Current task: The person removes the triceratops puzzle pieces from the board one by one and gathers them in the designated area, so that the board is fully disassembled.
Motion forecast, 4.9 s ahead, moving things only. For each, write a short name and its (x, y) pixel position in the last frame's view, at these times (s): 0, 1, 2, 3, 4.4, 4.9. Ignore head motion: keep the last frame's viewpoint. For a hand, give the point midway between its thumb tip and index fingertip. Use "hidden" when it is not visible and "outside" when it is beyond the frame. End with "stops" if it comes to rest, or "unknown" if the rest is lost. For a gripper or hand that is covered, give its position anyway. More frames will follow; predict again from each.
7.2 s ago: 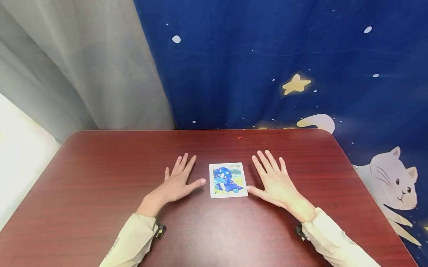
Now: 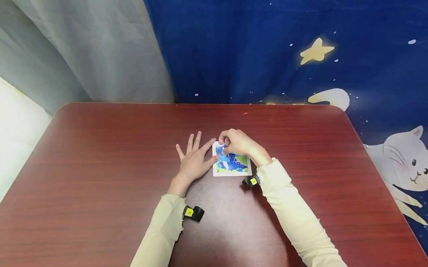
blue corner puzzle piece: (221, 149) (221, 149) (222, 149) (253, 146) (252, 145) hidden
right hand: (219, 149) (217, 149) (218, 148) (251, 147) (243, 146) (224, 150)

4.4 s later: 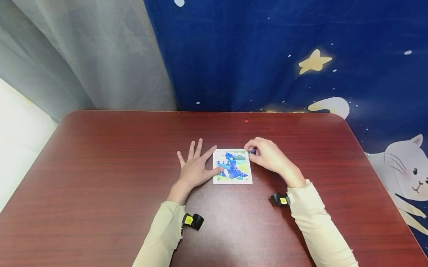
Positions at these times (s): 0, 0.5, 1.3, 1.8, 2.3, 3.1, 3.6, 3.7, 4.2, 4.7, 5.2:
blue and white edge puzzle piece: (230, 156) (229, 157) (229, 156) (230, 156) (230, 155) (229, 155) (229, 155) (229, 155) (229, 157) (235, 158) (232, 166)
right hand: (243, 152) (225, 157) (225, 156) (224, 154) (224, 153) (225, 153) (224, 154) (224, 154) (224, 156) (228, 153) (233, 173)

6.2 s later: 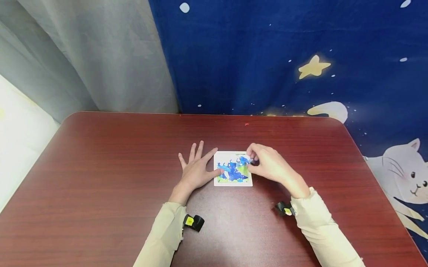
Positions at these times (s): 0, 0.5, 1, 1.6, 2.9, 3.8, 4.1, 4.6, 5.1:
blue and white edge puzzle piece: (244, 160) (270, 152) (267, 155) stops
right hand: (245, 162) (270, 154) (267, 157) (265, 156) (253, 158) (236, 162) (237, 161) (238, 159) (239, 158)

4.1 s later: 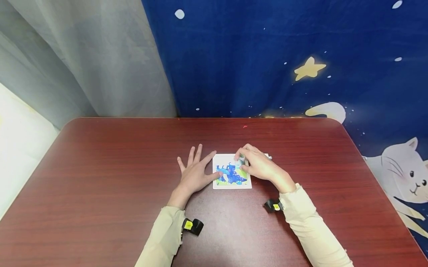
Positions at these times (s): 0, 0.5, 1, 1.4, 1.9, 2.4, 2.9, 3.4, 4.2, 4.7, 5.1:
pale green corner puzzle piece: (241, 161) (241, 161) (242, 161) (252, 152) (271, 152) (277, 156) stops
right hand: (235, 163) (237, 161) (238, 161) (250, 152) (269, 153) (276, 155) (276, 157) (277, 157) (235, 167) (222, 172) (221, 172)

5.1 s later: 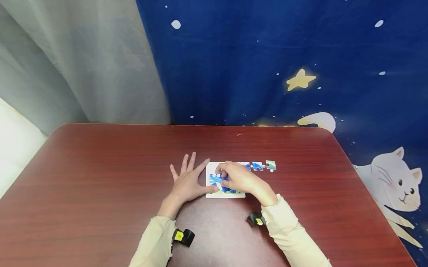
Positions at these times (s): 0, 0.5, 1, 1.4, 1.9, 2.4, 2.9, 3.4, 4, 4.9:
light blue edge puzzle piece: (216, 179) (217, 178) (217, 178) (216, 178) (222, 172) (249, 168) (251, 176) stops
right hand: (215, 180) (215, 179) (215, 179) (214, 178) (222, 170) (249, 166) (252, 175) stops

